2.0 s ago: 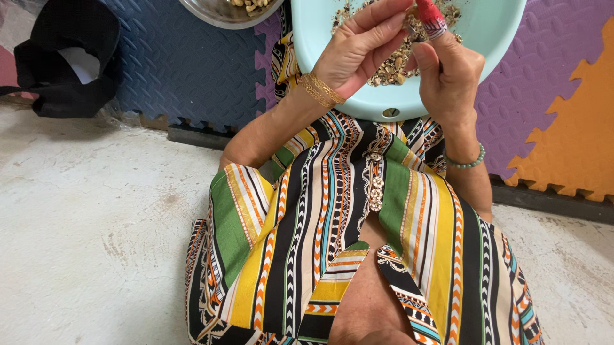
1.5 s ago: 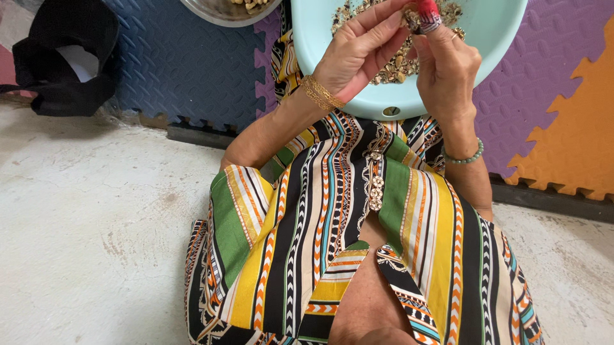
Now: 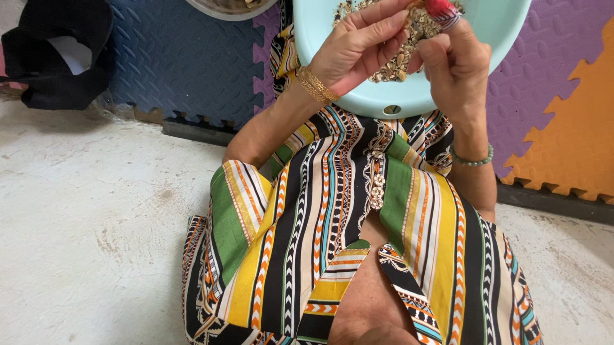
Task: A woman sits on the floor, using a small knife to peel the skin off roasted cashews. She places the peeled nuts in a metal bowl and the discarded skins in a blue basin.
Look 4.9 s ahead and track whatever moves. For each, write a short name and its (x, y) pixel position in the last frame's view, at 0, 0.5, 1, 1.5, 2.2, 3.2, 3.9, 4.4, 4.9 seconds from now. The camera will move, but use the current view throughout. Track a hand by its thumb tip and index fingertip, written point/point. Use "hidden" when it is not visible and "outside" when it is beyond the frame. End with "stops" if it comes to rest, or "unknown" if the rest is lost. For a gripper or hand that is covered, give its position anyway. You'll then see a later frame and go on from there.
small black-handled knife: (424, 35) (419, 30) (428, 22) (429, 27) (427, 24) (429, 39) (428, 35) (433, 29) (429, 32)
left hand: (406, 20)/outside (406, 19)/outside (409, 17)/outside (408, 18)/outside (412, 20)/outside (407, 27)/(421, 8) (414, 20)/outside (413, 14)/(427, 12) (413, 22)/(404, 42)
right hand: (426, 44)/(430, 9) (421, 30)/(422, 9) (433, 34)/(433, 3) (431, 36)/(432, 2) (432, 32)/(431, 11) (431, 48)/(438, 14) (431, 41)/(433, 19) stops

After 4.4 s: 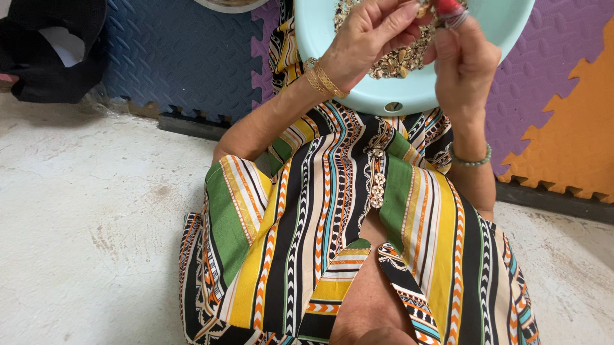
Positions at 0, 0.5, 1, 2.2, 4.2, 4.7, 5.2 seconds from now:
small black-handled knife: (440, 24) (437, 27) (436, 29) (435, 37) (455, 35) (459, 33) (462, 21)
roasted cashew: (424, 8) (428, 6) (426, 15) (423, 22) hidden hidden hidden
left hand: (421, 8)/(436, 6) (422, 16)/(411, 37) (420, 22)/(437, 20) (413, 33)/(430, 43) unknown
right hand: (445, 32)/(443, 7) (441, 35)/(436, 13) (441, 37)/(439, 17) (437, 40)/(435, 22) (459, 34)/(452, 15) (461, 37)/(454, 18) (462, 31)/outside

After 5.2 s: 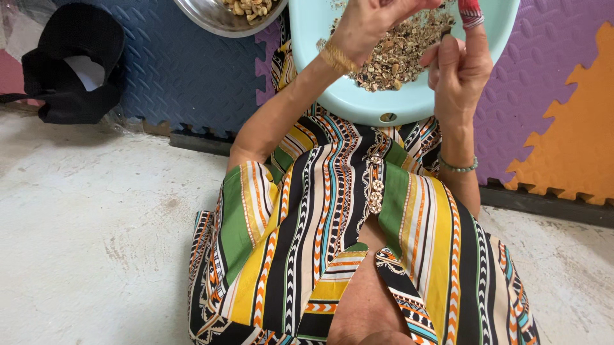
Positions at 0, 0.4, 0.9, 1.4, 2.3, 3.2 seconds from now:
left hand: outside (434, 14)/outside (428, 27)/(426, 9) (427, 31)/(427, 17) (423, 29)/(421, 16) (417, 15)/(409, 19)
right hand: (447, 42)/(461, 10) (440, 42)/(459, 3) (442, 42)/(456, 8) (448, 39)/(456, 7) (447, 40)/(453, 6) (451, 32)/(446, 14)

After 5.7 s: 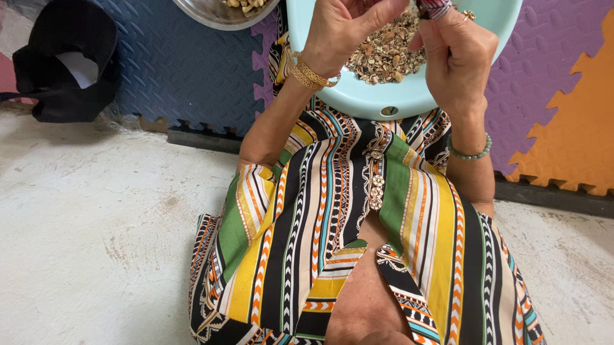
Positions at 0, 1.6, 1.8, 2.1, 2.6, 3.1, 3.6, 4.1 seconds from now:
small black-handled knife: (423, 14) (455, 24) (453, 23) (429, 29) (424, 29) (426, 28) (424, 34) (423, 33)
roasted cashew: hidden hidden hidden outside (416, 1) (420, 5) stops
right hand: (428, 23)/(415, 20) (441, 27)/(434, 14) (457, 21)/(436, 38) (434, 37)/outside (427, 36)/outside (429, 37)/outside (428, 43)/outside (426, 41)/(427, 15)

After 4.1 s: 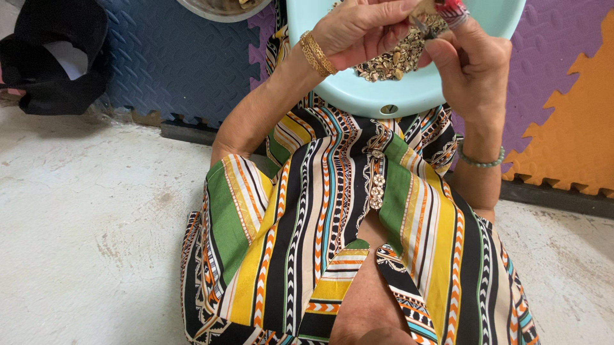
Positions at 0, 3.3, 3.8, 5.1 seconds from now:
small black-handled knife: (427, 34) (453, 19) (435, 31) (435, 31)
right hand: (430, 42)/(432, 15) (457, 29)/outside (441, 40)/(441, 4) (438, 40)/(435, 10)

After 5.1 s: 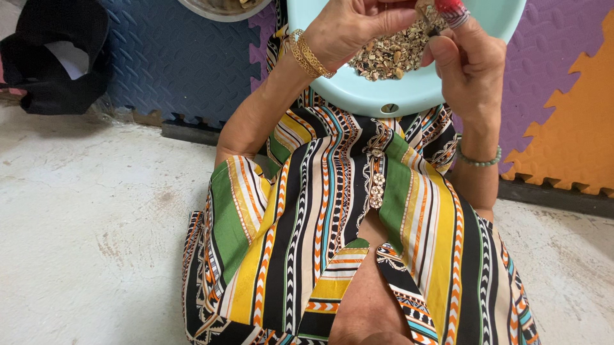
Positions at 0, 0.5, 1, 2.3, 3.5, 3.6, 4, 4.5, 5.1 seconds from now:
small black-handled knife: (433, 32) (432, 28) (447, 24) (431, 27) (430, 27) (432, 26) (436, 26) stops
left hand: (420, 21)/(433, 1) (422, 14)/(432, 4) (416, 14)/(430, 2) (419, 4)/(421, 3) (415, 8)/(423, 3) (414, 11)/(421, 5) (416, 20)/(429, 8) (418, 15)/(424, 10) (420, 30)/(431, 12)
right hand: (436, 41)/(433, 11) (440, 33)/(432, 13) (453, 33)/(451, 6) (437, 36)/(428, 19) (438, 32)/(425, 19) (437, 31)/(428, 16) (441, 32)/(431, 20) (441, 39)/(428, 27) (444, 38)/(434, 28)

